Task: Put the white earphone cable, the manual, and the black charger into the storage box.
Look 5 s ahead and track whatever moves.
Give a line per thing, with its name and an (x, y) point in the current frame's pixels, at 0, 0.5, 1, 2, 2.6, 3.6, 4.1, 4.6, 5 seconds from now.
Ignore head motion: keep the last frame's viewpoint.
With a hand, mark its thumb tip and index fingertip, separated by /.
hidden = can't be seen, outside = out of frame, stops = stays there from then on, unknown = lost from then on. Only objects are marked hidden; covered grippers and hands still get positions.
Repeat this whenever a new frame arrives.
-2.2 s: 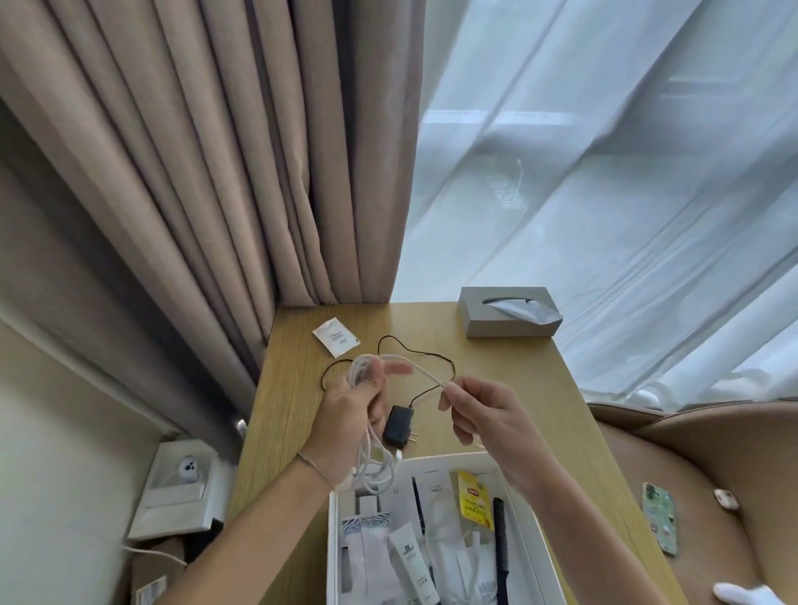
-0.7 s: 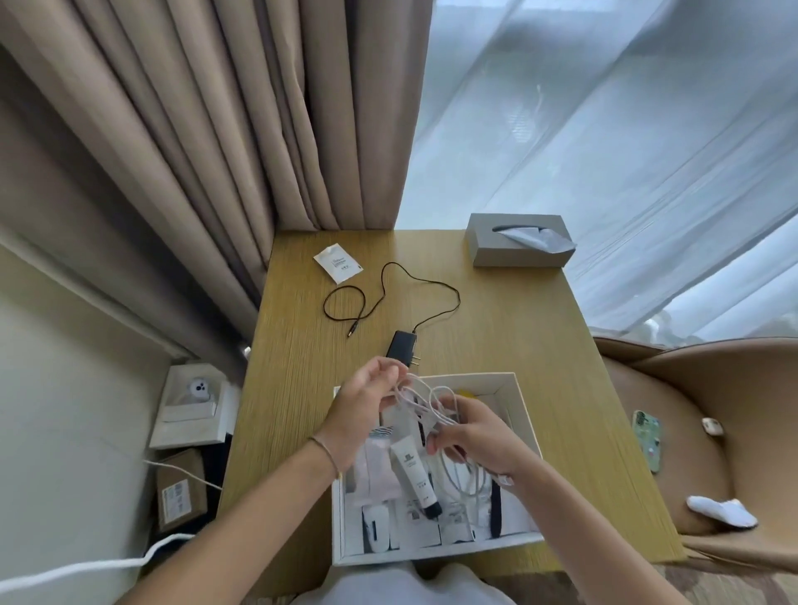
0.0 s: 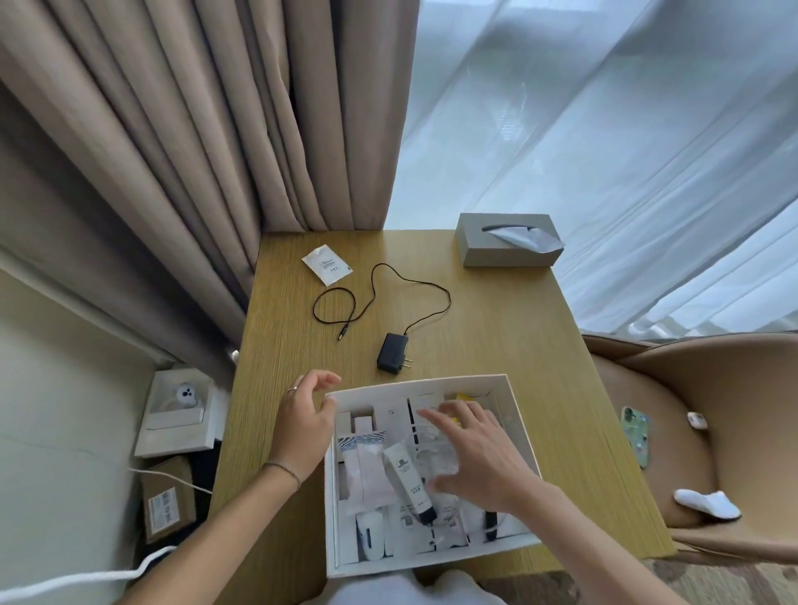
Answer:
white cable: (439, 452) (461, 448) stops
white paper manual: (327, 266) (327, 266) (321, 259) (333, 254) (376, 404) (372, 449) stops
black charger with cord: (393, 353) (393, 353) (393, 353) (393, 353) (393, 353) (396, 352) (406, 338) (383, 354) (327, 342)
left hand: (331, 396)/(341, 384) (305, 345)/(315, 342) (314, 359)/(306, 340) (320, 367)/(301, 338) (320, 368)/(301, 339) (390, 349)/(376, 339) (417, 348)/(398, 339) (398, 348)/(404, 338) (359, 276)/(366, 304)
right hand: (424, 481)/(419, 407) (372, 310)/(360, 299) (344, 273)/(337, 267) (334, 259)/(336, 258) (383, 398)/(390, 403) (440, 340)/(433, 347) (466, 352)/(456, 355) (422, 321)/(425, 272) (395, 290)/(383, 305)

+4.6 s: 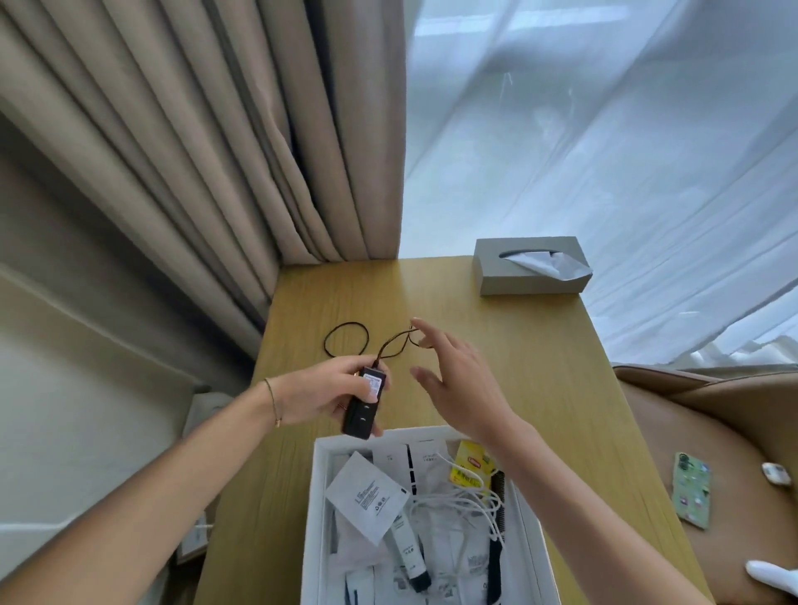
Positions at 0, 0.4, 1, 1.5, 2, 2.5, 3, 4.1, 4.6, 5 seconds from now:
black charger with cord: (364, 403) (289, 398) (293, 361) (327, 388) (358, 378) (340, 400) (304, 397) (254, 398) (283, 511) (316, 470)
left hand: (378, 398)/(389, 385) (315, 333)/(322, 362) (293, 304)/(304, 313) (344, 370)/(318, 345) (294, 339)/(285, 310) (338, 402)/(343, 375) (315, 393)/(302, 373) (247, 391)/(228, 381) (243, 514)/(287, 441) (305, 466)/(308, 447)
right hand: (408, 367)/(412, 315) (371, 338)/(360, 354) (308, 397)/(313, 428) (350, 363)/(337, 382) (370, 347)/(357, 377) (343, 351)/(345, 384) (343, 379)/(344, 410) (275, 469)/(275, 508) (321, 455)/(317, 468) (332, 510)/(324, 468)

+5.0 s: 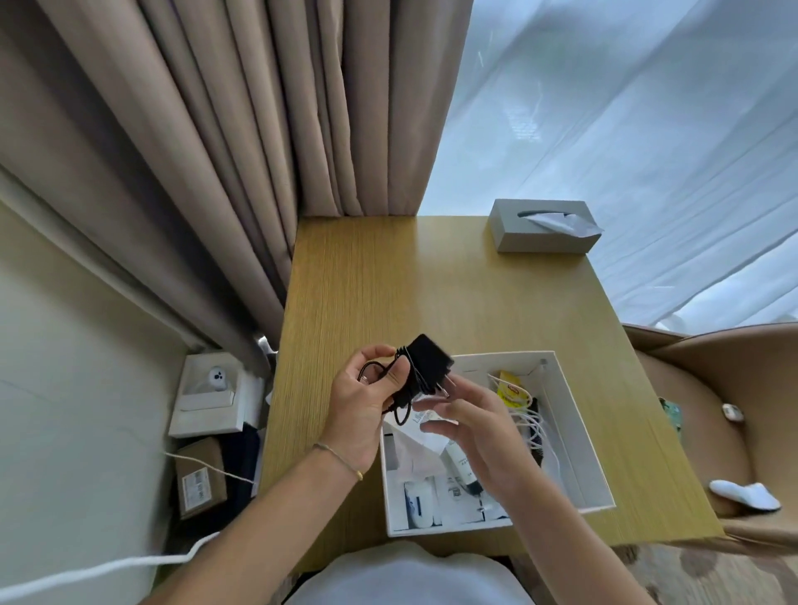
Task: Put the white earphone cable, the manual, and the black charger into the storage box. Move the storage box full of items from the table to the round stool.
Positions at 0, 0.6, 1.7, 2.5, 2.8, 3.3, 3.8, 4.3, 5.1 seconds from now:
white cable: (526, 422) (526, 422) (526, 422) (532, 414) (538, 420) (552, 494) outside hidden hidden
white paper manual: (414, 430) (414, 430) (414, 430) (413, 418) (417, 407) (440, 408) (563, 552) outside hidden
black charger with cord: (420, 368) (477, 420) (459, 496) (474, 497) (471, 497) (449, 533) outside outside hidden
white storage box: (486, 443) (486, 443) (486, 443) (487, 437) (490, 435) (500, 481) outside outside hidden
left hand: (408, 365)/(398, 355) (381, 389)/(384, 384) (380, 413)/(377, 396) (380, 436)/(376, 468) (378, 423)/(372, 450) (386, 411)/(366, 439) (514, 529)/(477, 554) outside unknown
right hand: (431, 406)/(418, 371) (477, 414)/(477, 404) (477, 438)/(476, 434) (566, 411)/(590, 439) (580, 420)/(607, 448) (629, 506)/(653, 568) outside unknown

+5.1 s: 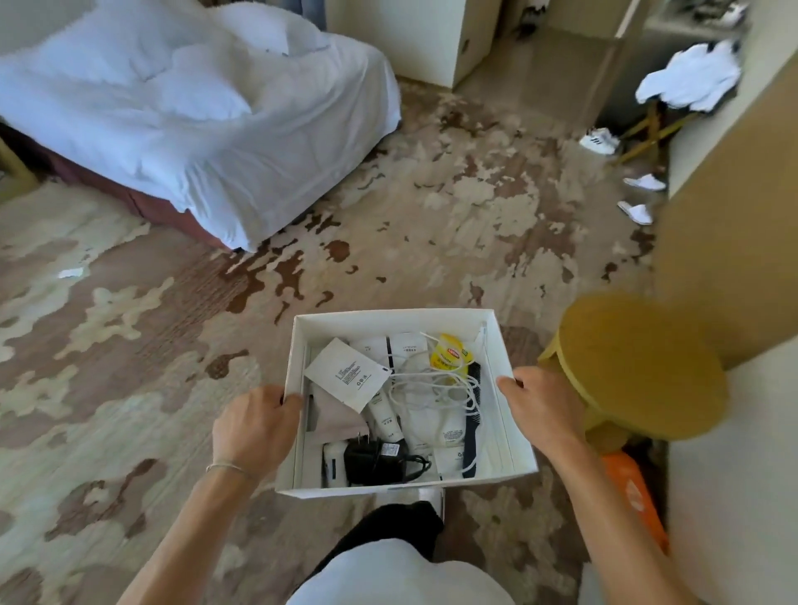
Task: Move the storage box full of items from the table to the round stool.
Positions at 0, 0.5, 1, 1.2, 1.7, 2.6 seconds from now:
white cable: (438, 388) (565, 338) (648, 314) (673, 311) (713, 328) (692, 343)
white paper manual: (347, 374) (491, 307) (579, 282) (604, 282) (653, 298) (646, 315)
black charger with cord: (375, 462) (494, 379) (575, 344) (601, 341) (658, 343) (658, 349)
white storage box: (403, 402) (529, 343) (616, 317) (641, 314) (686, 327) (670, 339)
left hand: (289, 394)/(277, 426) (441, 308)/(434, 327) (534, 280)/(526, 290) (562, 277)/(555, 288) (612, 296)/(611, 299) (611, 316)/(610, 321)
right hand: (502, 378)/(524, 403) (625, 359)/(644, 378) (709, 345)/(720, 365) (734, 343)/(740, 362) (758, 359)/(772, 369) (727, 361)/(737, 369)

